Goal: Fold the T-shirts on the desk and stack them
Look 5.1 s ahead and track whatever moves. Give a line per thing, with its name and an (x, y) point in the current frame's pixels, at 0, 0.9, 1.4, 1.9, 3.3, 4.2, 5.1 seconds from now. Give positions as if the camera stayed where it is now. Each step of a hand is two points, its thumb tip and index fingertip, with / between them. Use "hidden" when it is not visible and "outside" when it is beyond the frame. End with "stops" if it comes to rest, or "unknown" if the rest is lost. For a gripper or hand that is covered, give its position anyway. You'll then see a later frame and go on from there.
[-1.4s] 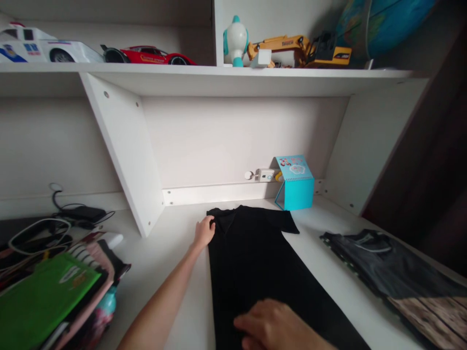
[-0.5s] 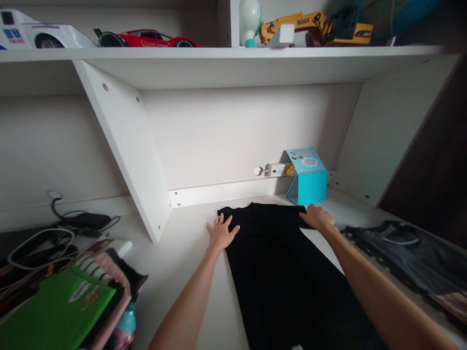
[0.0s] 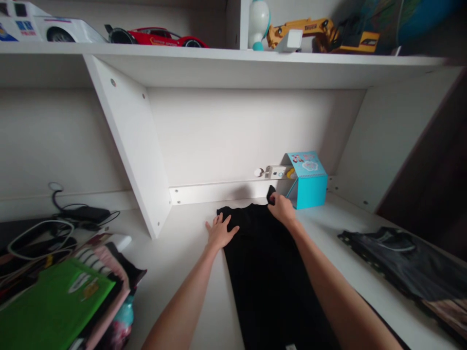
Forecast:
black T-shirt with white lettering: (270, 272) (278, 295) (294, 311) outside (287, 298) (292, 247) (313, 311)
right hand: (266, 206)/(269, 203) outside outside unknown

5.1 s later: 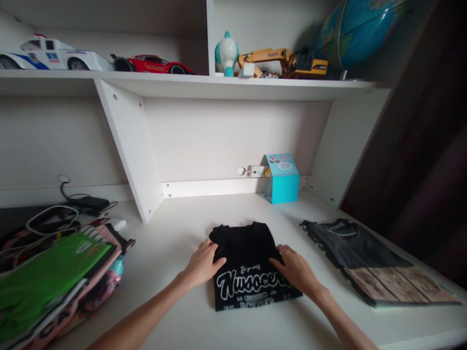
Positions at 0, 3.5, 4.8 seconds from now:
black T-shirt with white lettering: (248, 264) (351, 261) (351, 261)
green T-shirt with beer mug print: (47, 277) (73, 247) (245, 277)
left hand: (224, 258)/(220, 252) (181, 221)/(182, 217) (139, 252)/(132, 261)
right hand: (274, 255)/(275, 255) (284, 250)/(273, 236) (341, 281)/(347, 267)

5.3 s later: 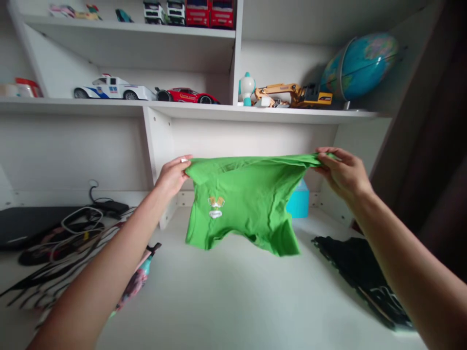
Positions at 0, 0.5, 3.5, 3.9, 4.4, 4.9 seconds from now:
green T-shirt with beer mug print: (244, 199) (256, 264) (263, 273) stops
left hand: (193, 164)/(194, 158) (206, 273)/(206, 274) (225, 218)/(226, 211) (222, 224)/(224, 217) stops
right hand: (319, 152)/(317, 154) (328, 283)/(328, 287) unknown

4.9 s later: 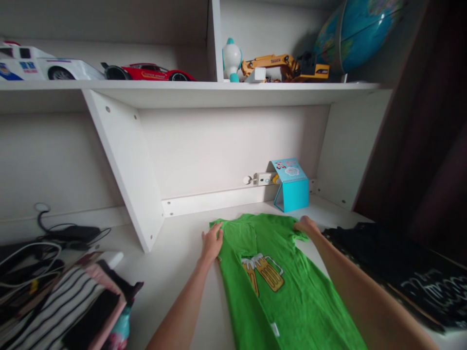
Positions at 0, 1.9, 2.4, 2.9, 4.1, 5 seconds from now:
green T-shirt with beer mug print: (277, 282) (258, 290) (258, 281) (265, 298) (302, 349) (266, 282)
left hand: (221, 230)/(224, 223) (245, 228)/(242, 222) (268, 229)/(257, 214) (267, 226)/(255, 213) outside (236, 249)/(234, 247)

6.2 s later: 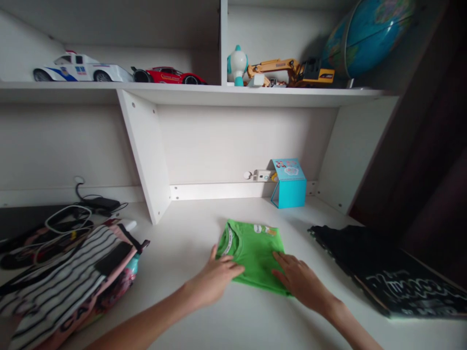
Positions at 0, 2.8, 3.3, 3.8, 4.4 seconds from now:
green T-shirt with beer mug print: (255, 255) (393, 270) stops
white T-shirt with black stripes: (66, 274) (66, 274) (67, 277) (70, 281) (233, 259)
left hand: (224, 278)/(248, 272) (81, 246)/(80, 250) unknown

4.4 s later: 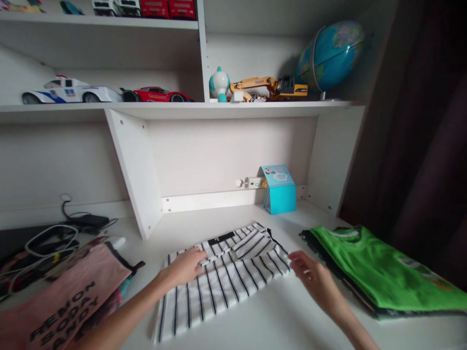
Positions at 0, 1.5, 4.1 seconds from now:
white T-shirt with black stripes: (223, 272) (234, 229) (235, 271)
left hand: (203, 269)/(210, 264) (165, 242)/(174, 241) (177, 300)/(185, 294)
right hand: (291, 265)/(289, 263) (303, 231)/(304, 226) (323, 295)/(316, 289)

